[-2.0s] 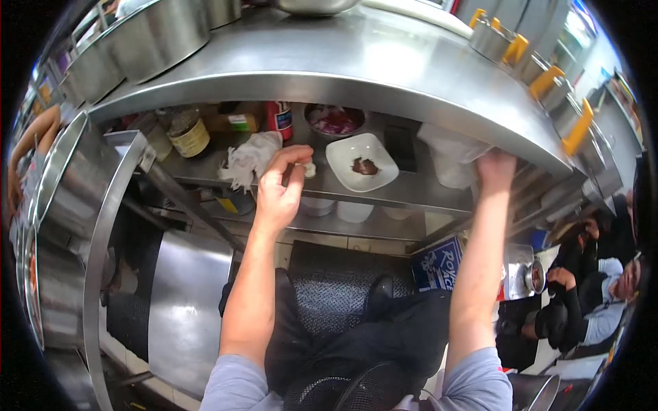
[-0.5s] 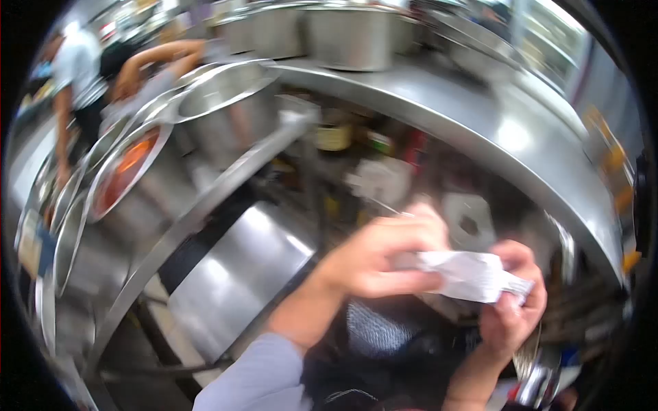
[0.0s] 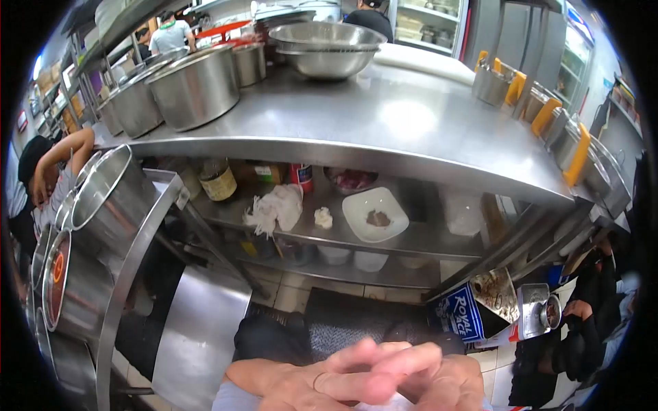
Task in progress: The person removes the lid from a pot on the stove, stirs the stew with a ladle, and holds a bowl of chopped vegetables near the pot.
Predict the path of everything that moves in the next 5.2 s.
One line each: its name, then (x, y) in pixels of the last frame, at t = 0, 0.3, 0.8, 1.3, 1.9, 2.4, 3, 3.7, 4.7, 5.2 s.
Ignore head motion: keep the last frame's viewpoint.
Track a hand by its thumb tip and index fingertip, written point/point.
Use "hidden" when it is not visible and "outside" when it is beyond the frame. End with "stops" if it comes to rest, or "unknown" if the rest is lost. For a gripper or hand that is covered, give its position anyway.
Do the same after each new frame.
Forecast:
white paper napkin: (396, 405) (393, 400) (304, 234) (284, 221) (280, 218) (286, 219) (280, 219) (284, 218) (338, 242) (358, 244)
larger piece of brown meat: (381, 219) (381, 219) (381, 219) (381, 216) (393, 207) hidden hidden (382, 223) stops
smaller piece of brown meat: (371, 218) (371, 218) (371, 218) (371, 218) (371, 218) (363, 218) (357, 219) hidden hidden hidden
left hand: (322, 400)/(343, 358) (301, 380)/(322, 338) (290, 221)/(298, 223) (273, 207)/(278, 202) (267, 206)/(272, 202) (272, 206)/(277, 202) (267, 206)/(272, 202) (272, 206)/(276, 202) (346, 241)/(339, 235) (361, 252)/(358, 241)
right hand: (408, 345)/(386, 307) (378, 365)/(345, 318) (337, 274)/(330, 261) (381, 225)/(381, 210) (384, 215)/(386, 203) (364, 217)/(376, 214) (362, 226)/(368, 224) (391, 361)/(389, 348) (352, 246)/(357, 247) (370, 243)/(366, 240)

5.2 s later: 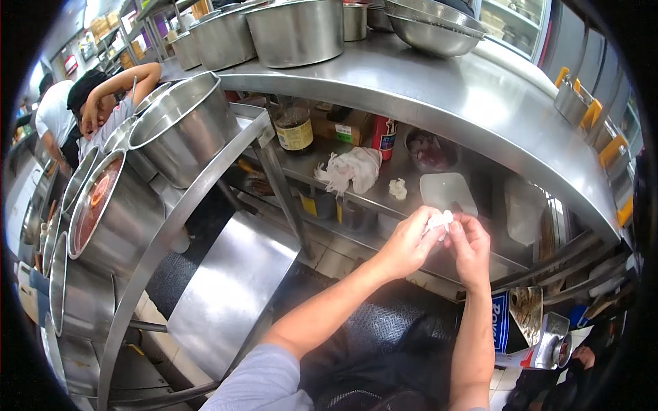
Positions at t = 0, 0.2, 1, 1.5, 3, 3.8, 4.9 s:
white paper napkin: (440, 222) (438, 225) (425, 219) (433, 222) (437, 223) (376, 191) (379, 191)
left hand: (443, 230)/(441, 218) (438, 233)/(441, 222) (432, 218)/(428, 214) (435, 231)/(435, 220) (431, 223)/(427, 214) (391, 195)/(385, 190) (378, 196)/(373, 186)
right hand: (452, 223)/(447, 220) (451, 223)/(448, 218) (436, 226)/(436, 219) (440, 227)/(443, 224) (457, 221)/(457, 220) (444, 239)/(441, 229) (459, 237)/(455, 228)

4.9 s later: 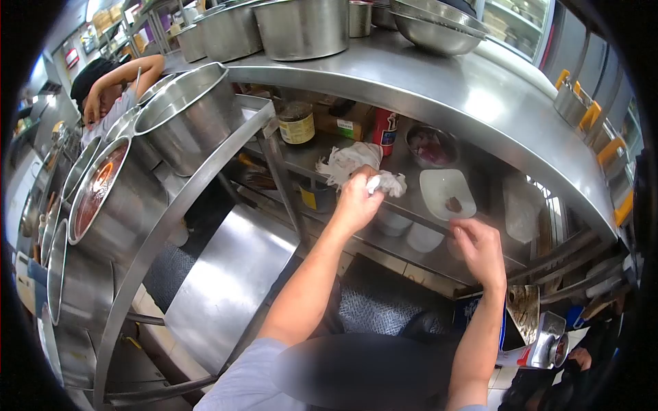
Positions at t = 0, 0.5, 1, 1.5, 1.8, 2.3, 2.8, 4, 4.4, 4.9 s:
white paper napkin: (380, 184) (421, 220) (446, 221) (444, 212) (441, 218) (378, 169) (370, 165) (364, 166) (368, 167) (372, 166)
left hand: (379, 189)/(374, 179) (418, 224)/(420, 209) (430, 222)/(449, 212) (436, 218)/(441, 202) (432, 218)/(433, 214) (373, 168)/(371, 161) (368, 164)/(365, 159) (363, 163)/(360, 159) (367, 166)/(364, 161) (369, 168)/(366, 163)
right hand: (458, 230)/(455, 222) (433, 233)/(434, 224) (457, 223)/(457, 216) (443, 226)/(447, 210) (436, 230)/(443, 225) (490, 217)/(489, 214) (490, 223)/(493, 212) (448, 206)/(458, 200) (448, 207)/(456, 200) (449, 199)/(456, 191)

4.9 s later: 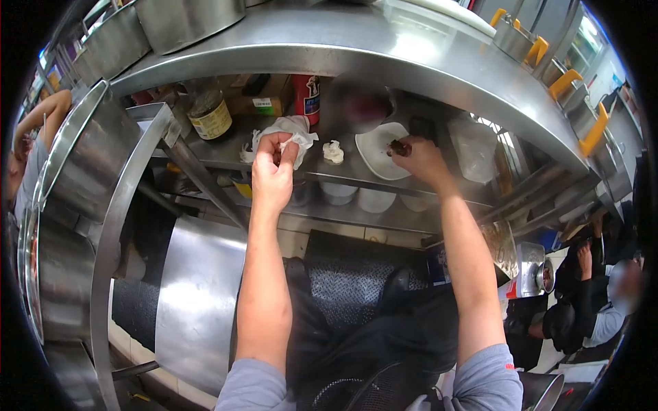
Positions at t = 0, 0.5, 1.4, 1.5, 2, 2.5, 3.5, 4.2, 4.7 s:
white paper napkin: (297, 142) (298, 143) (366, 184) (373, 186) (364, 176) (371, 166) (305, 150) (277, 146) (280, 145)
left hand: (294, 145)/(290, 140) (295, 145)/(290, 141) (356, 180)/(361, 168) (366, 182)/(371, 174) (361, 175)/(365, 166) (355, 169)/(356, 162) (311, 152)/(300, 138) (277, 141)/(272, 132) (278, 141)/(272, 132)
right hand: (393, 157)/(400, 146) (404, 155)/(407, 141) (382, 186)/(381, 177) (386, 186)/(386, 176) (376, 185)/(371, 163) (378, 181)/(378, 160) (420, 172)/(418, 157) (397, 164)/(398, 150) (388, 161)/(388, 147)

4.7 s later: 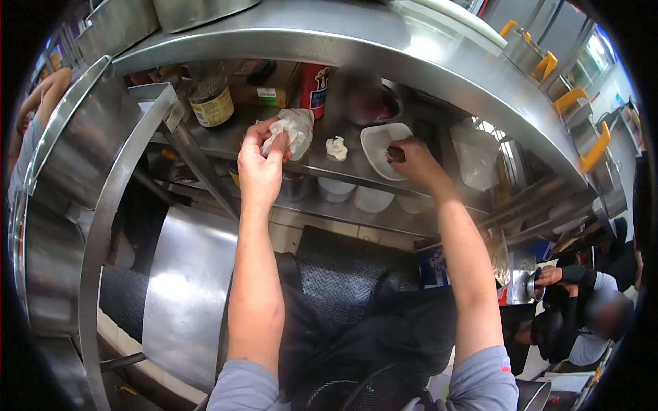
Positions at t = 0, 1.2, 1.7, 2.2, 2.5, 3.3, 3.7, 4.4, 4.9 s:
white paper napkin: (286, 137) (313, 141) (312, 140) (311, 141) (306, 141) (304, 142) (371, 178) (394, 197) (403, 197)
larger piece of brown meat: (396, 154) (496, 357) (493, 362) hidden hidden (402, 163) stops
left hand: (285, 133)/(278, 123) (312, 141)/(306, 131) (311, 142)/(305, 131) (309, 142)/(305, 131) (309, 142)/(304, 131) (307, 140)/(300, 129) (364, 172)/(363, 166) (388, 197)/(384, 190) (393, 196)/(389, 183)
right hand: (392, 161)/(392, 147) (520, 366)/(487, 362) (511, 374)/(494, 366) (503, 363)/(493, 362) (476, 330)/(471, 325) (424, 147)/(429, 141) (375, 187)/(381, 174) (403, 201)/(400, 195) (421, 204)/(418, 197)

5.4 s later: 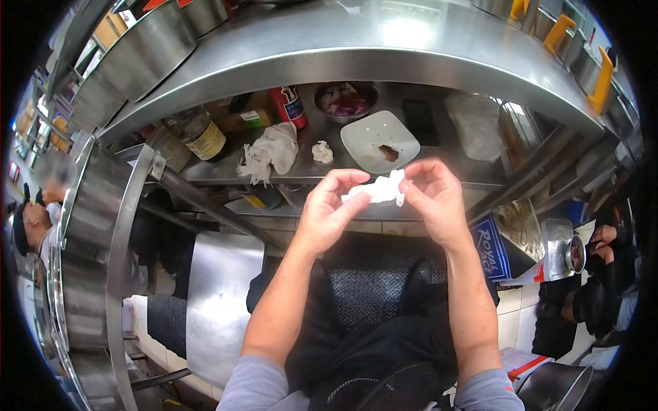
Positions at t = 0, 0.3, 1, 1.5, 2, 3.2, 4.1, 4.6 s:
white paper napkin: (380, 190) (370, 193) (367, 188) (360, 256) (429, 374) (416, 392) (398, 230) (391, 178)
left hand: (369, 201)/(364, 175) (367, 203)/(366, 184) (359, 189)/(360, 183) (331, 253)/(331, 242) outside/(358, 395) (392, 405)/(372, 409) (381, 240)/(378, 209) (396, 194)/(392, 157)
right hand: (400, 186)/(402, 175) (388, 195)/(383, 177) (385, 197)/(387, 185) (414, 254)/(427, 240) (443, 394)/(462, 391) (427, 400)/(443, 394) (389, 266)/(412, 230) (404, 170)/(407, 166)

